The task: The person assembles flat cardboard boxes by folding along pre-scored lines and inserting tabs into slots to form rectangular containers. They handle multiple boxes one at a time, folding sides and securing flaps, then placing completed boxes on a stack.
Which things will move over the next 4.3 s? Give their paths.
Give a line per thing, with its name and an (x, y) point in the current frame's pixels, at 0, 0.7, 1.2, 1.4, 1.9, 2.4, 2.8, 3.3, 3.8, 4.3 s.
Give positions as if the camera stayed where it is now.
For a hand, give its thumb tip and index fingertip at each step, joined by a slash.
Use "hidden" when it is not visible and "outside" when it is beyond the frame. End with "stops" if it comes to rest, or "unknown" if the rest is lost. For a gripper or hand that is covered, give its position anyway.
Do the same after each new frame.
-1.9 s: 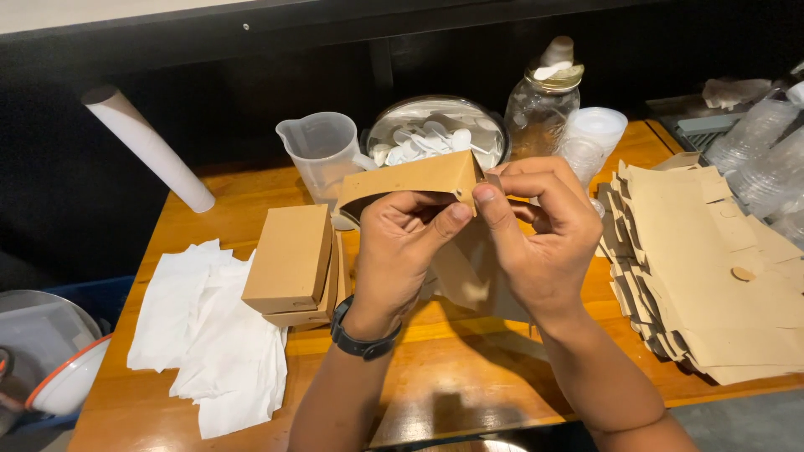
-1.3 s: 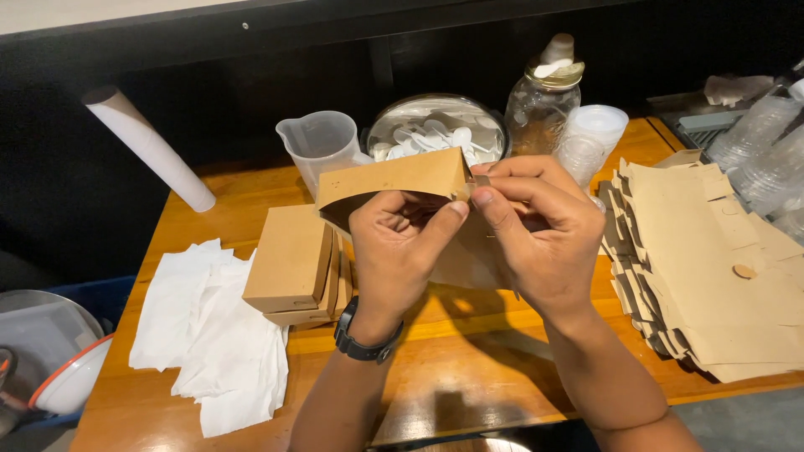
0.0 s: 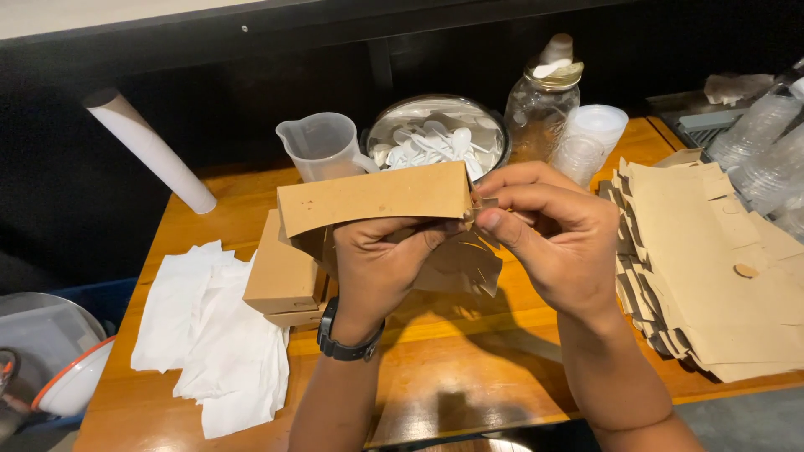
brown cardboard box: (396, 223) (384, 231) (389, 228) (395, 247) (377, 246) (422, 205) (425, 217) (459, 163) (405, 207) (382, 213)
left hand: (452, 222)/(453, 211) (451, 231)/(452, 215) (448, 223)/(442, 220) (439, 211)/(442, 211) (433, 216)/(439, 214) (410, 195)/(405, 190) (413, 194)/(385, 175) (460, 226)/(472, 215) (449, 250)/(435, 216) (457, 231)/(452, 204)
right hand: (479, 214)/(483, 212) (473, 234)/(483, 228) (471, 226)/(483, 215) (474, 232)/(476, 218) (446, 257)/(466, 200) (462, 243)/(446, 226) (466, 259)/(460, 258) (543, 227)/(531, 216) (522, 197)/(503, 207) (472, 206)/(491, 192)

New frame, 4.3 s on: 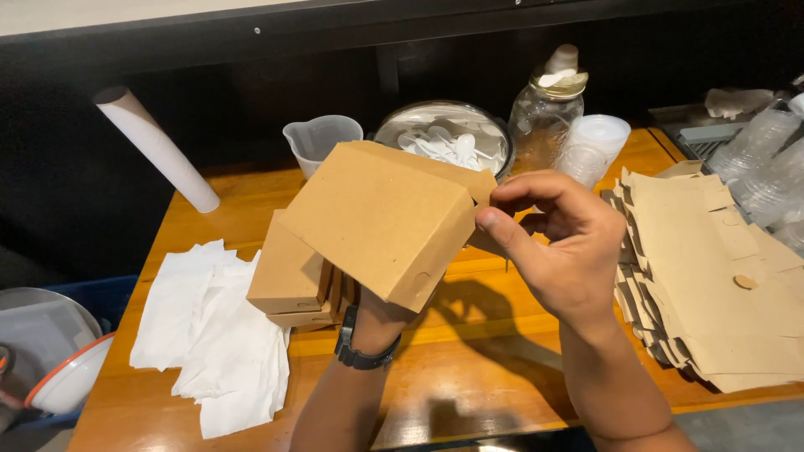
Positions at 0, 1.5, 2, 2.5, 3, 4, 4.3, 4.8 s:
brown cardboard box: (392, 216) (413, 208) (401, 209) (406, 208) (399, 207) (407, 205) (405, 206) (415, 183)
left hand: (465, 236)/(461, 209) (465, 226)/(455, 210) (435, 195)/(424, 194) (455, 199)/(455, 200) (446, 194)/(446, 182) (425, 198)/(418, 174) (427, 197)/(427, 177) (479, 245)/(471, 198)
right hand: (482, 211)/(501, 197) (494, 200)/(558, 161) (482, 228)/(497, 236) (483, 201)/(503, 215) (480, 216)/(489, 205) (523, 205)/(519, 168) (482, 256)/(506, 180) (470, 207)/(523, 135)

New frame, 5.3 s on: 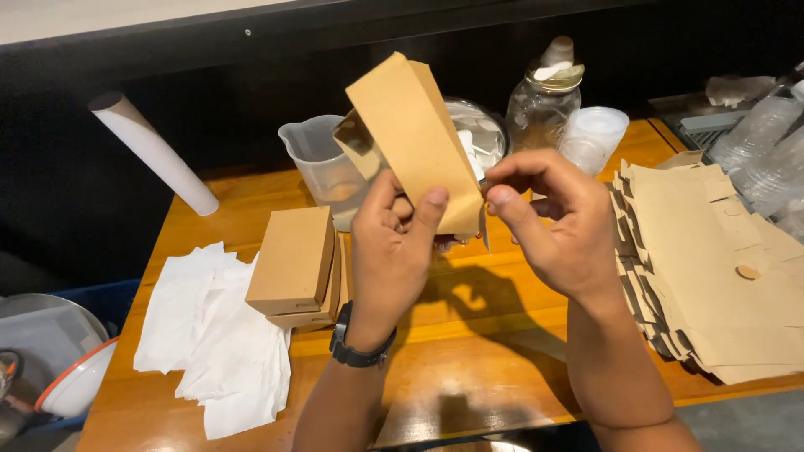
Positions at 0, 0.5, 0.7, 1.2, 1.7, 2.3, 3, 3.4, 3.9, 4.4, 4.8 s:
brown cardboard box: (412, 153) (360, 188) (340, 201) (362, 182) (501, 181) (493, 207) (467, 226) (471, 246) (473, 225) (467, 219) (462, 220)
left hand: (444, 193)/(438, 179) (426, 202)/(400, 178) (431, 206)/(441, 210) (461, 243)/(458, 208) (477, 206)/(482, 185) (473, 205)/(492, 194) (461, 198)/(467, 181) (475, 215)/(486, 191) (473, 206)/(479, 193) (468, 203)/(464, 216) (460, 200)/(463, 186)
right hand: (499, 186)/(497, 172) (444, 239)/(468, 187) (468, 213)/(478, 194) (512, 200)/(512, 196) (496, 180)/(493, 171) (501, 196)/(504, 151) (514, 199)/(490, 194) (487, 198)/(499, 169) (478, 205)/(509, 152) (493, 190)/(532, 152) (488, 195)/(540, 156)

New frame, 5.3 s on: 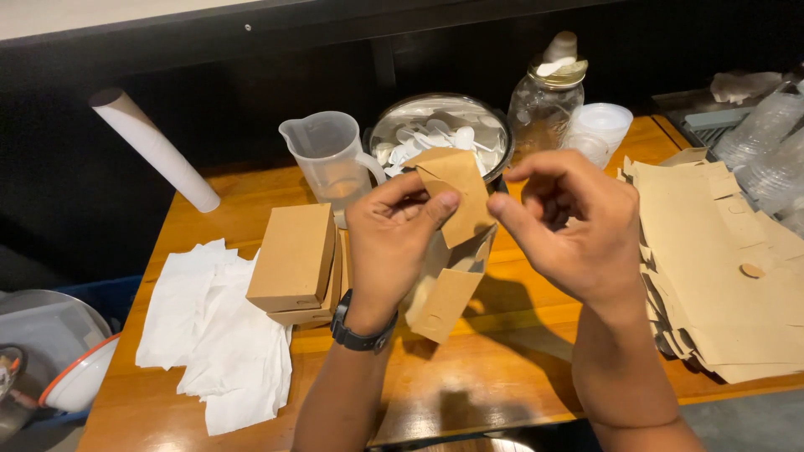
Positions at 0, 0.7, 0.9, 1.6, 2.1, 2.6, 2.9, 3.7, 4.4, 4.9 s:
brown cardboard box: (452, 232) (435, 193) (429, 185) (435, 200) (433, 186) (455, 198) (510, 134) (466, 150) (441, 195) (380, 263)
left hand: (458, 196)/(454, 181) (440, 187)/(435, 173) (445, 193)/(439, 171) (452, 195)/(448, 189) (468, 226)/(450, 191) (463, 269)/(467, 281) (488, 268)/(455, 196) (445, 204)/(415, 126) (477, 246)/(408, 192) (400, 270)/(387, 261)
right hand: (488, 204)/(508, 184) (470, 196)/(482, 207) (477, 188)/(490, 198) (476, 191)/(482, 201) (542, 147)/(519, 121) (507, 202)/(518, 104) (556, 156)/(582, 77) (505, 176)/(542, 81) (523, 208)/(473, 137) (614, 248)/(608, 237)

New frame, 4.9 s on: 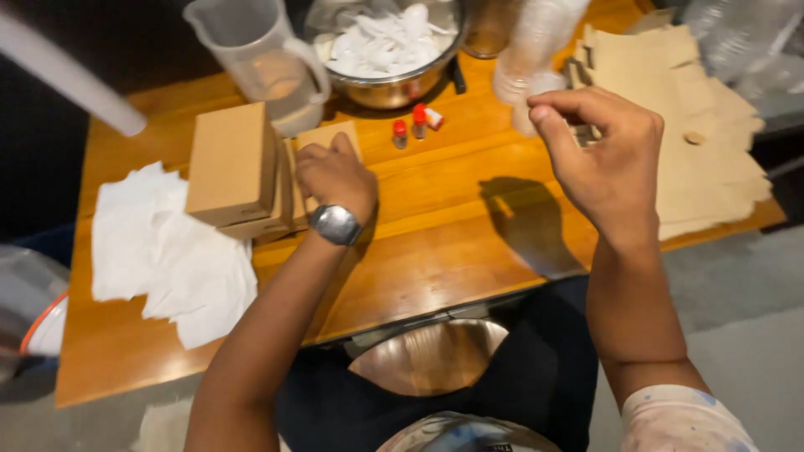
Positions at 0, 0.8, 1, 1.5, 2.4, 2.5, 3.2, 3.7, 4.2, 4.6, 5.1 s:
brown cardboard box: (327, 163) (299, 159) stops
brown cardboard box blank: (678, 132) (683, 124) (685, 114) (491, 81) (443, 2) outside (434, 33) (431, 47) (421, 31) (415, 31) (420, 41)
left hand: (349, 168)/(334, 160) (477, 159)/(462, 119) (487, 180)/(486, 114) (493, 116)/outside (436, 65)/(428, 56) (412, 53)/(411, 56) (379, 46)/(381, 51) (364, 34)/(377, 47) (370, 31)/(379, 25) (367, 29)/(372, 36) (363, 25)/(381, 36)
right hand: (547, 99)/(542, 89) (616, 96)/(623, 92) (645, 96)/(646, 59) (534, 92)/(524, 64) outside/(483, 10) (470, 9)/(466, 25) (411, 43)/(427, 53) (410, 48)/(414, 55) (407, 48)/(418, 60) (402, 43)/(411, 51) (412, 32)/(415, 45)

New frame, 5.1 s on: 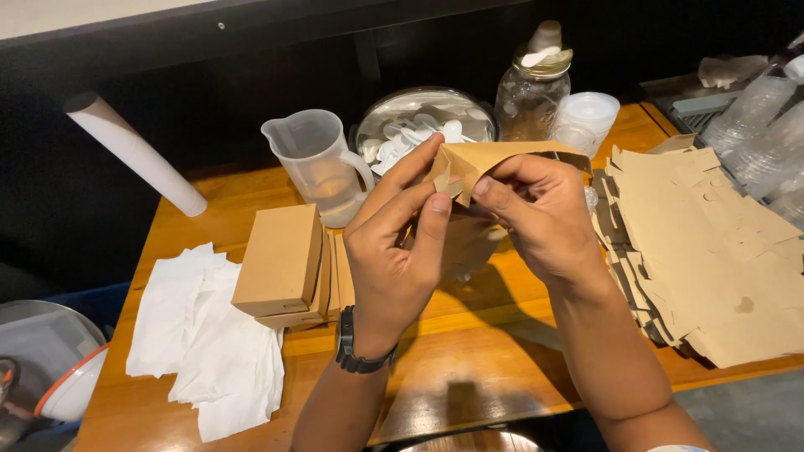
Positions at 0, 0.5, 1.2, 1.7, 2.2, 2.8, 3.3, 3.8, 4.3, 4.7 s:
brown cardboard box blank: (487, 201) (486, 207) (493, 221) (494, 202) (477, 247) (470, 233) (442, 165) (427, 185) (418, 181) (414, 186)
left hand: (443, 195)/(453, 196) (458, 203)/(450, 188) (464, 202)/(448, 158) (458, 188)/(439, 155) (472, 212)/(460, 136) (408, 190)/(371, 155) (433, 181)/(423, 178) (453, 185)/(449, 187) (465, 190)/(460, 189) (465, 192)/(456, 182)
right hand: (475, 184)/(475, 191) (462, 193)/(465, 195) (475, 186)/(473, 185) (464, 196)/(467, 181) (465, 192)/(485, 158) (556, 128)/(553, 106) (494, 167)/(498, 167) (484, 173)/(482, 170) (479, 170)/(481, 170) (472, 180)/(471, 177)

